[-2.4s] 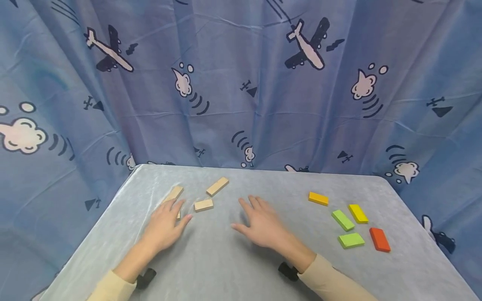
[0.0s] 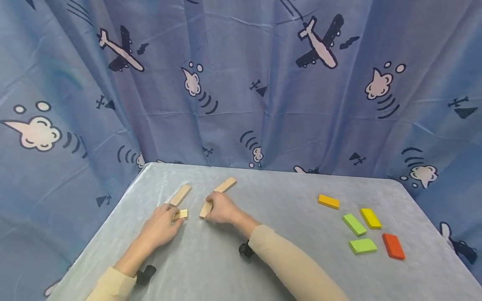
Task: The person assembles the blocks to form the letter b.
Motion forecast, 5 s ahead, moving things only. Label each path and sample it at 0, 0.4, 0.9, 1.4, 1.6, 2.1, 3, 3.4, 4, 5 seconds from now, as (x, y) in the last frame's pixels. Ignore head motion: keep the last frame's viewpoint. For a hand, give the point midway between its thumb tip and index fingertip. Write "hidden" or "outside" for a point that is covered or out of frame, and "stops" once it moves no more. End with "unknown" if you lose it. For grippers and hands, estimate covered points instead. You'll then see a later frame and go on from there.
plain wooden block: (206, 209) (213, 218) (234, 229) (263, 221) (268, 220) stops
pale striped wooden block: (178, 215) (180, 215) (180, 214) (181, 215) (181, 214) (184, 216) (188, 218) (200, 219) (226, 225) (266, 247)
left hand: (190, 216) (191, 217) (191, 216) (192, 215) (191, 215) (193, 216) (197, 219) (208, 219) (235, 227) (275, 251)
right hand: (215, 208) (222, 217) (241, 228) (270, 221) (275, 220) (280, 221) stops

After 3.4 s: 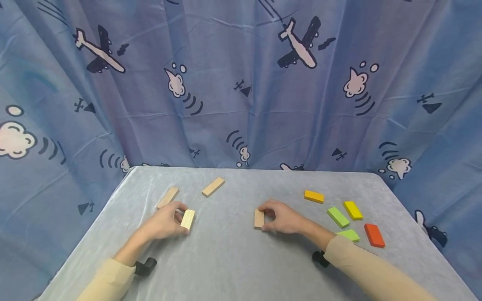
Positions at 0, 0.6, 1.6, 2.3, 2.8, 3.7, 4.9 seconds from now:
pale striped wooden block: (188, 220) (215, 225) (254, 244) (257, 246) stops
left hand: (197, 220) (224, 226) (263, 247) (263, 248) (262, 249) (263, 249) (238, 208)
right hand: (267, 218) (268, 219) (268, 218) (266, 220) (265, 224) (263, 229) (264, 229)

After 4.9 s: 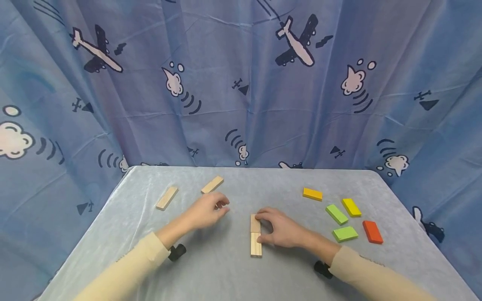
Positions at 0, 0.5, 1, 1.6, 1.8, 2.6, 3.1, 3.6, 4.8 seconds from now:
long wooden block: (212, 185) (212, 185) (213, 185) (214, 186) (215, 186) (216, 184) (223, 185) (236, 189) (255, 202)
left hand: (237, 206) (229, 193) (219, 183) (222, 189) (223, 189) (226, 184) (232, 185) (247, 189) (266, 203)

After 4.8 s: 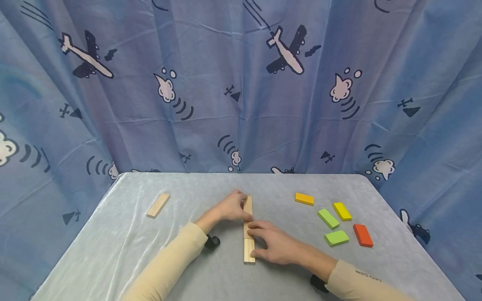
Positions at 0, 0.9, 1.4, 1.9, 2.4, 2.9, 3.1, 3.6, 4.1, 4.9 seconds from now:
long wooden block: (158, 205) (158, 205) (158, 205) (158, 205) (158, 205) (160, 204) (160, 203) (162, 202) (163, 206) (175, 203)
left hand: (258, 208) (258, 206) (257, 205) (243, 195) (217, 195) (187, 188) (180, 190) (176, 199) (174, 204) (188, 202)

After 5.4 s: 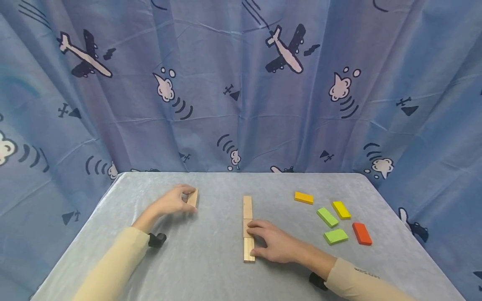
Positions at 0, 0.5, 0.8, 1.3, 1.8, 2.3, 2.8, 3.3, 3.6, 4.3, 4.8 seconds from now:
long wooden block: (192, 199) (211, 194) (221, 191) (233, 185) (241, 184) (247, 186) (247, 187) (247, 187) (247, 188) (245, 188) (243, 191)
left hand: (205, 198) (223, 194) (232, 191) (244, 185) (251, 183) (257, 185) (257, 186) (258, 186) (258, 187) (256, 188) (254, 190)

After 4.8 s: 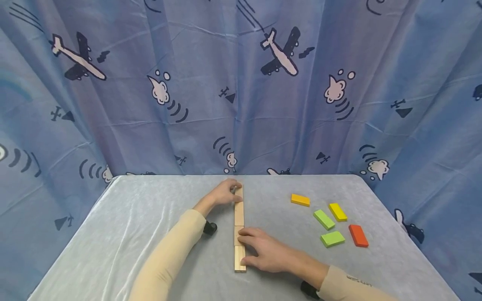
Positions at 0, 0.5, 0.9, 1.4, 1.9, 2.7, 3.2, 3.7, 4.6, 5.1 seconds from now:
light green block: (333, 238) (333, 238) (333, 238) (333, 238) (333, 238) (333, 238) (332, 238) (329, 238) (305, 228) (285, 222)
left hand: (250, 192) (250, 192) (250, 196) (249, 207) (246, 221) (248, 240) (249, 246) stops
right hand: (247, 249) (247, 249) (255, 249) (272, 248) (289, 241) (330, 231) (338, 238) (336, 238) (312, 228) (293, 222)

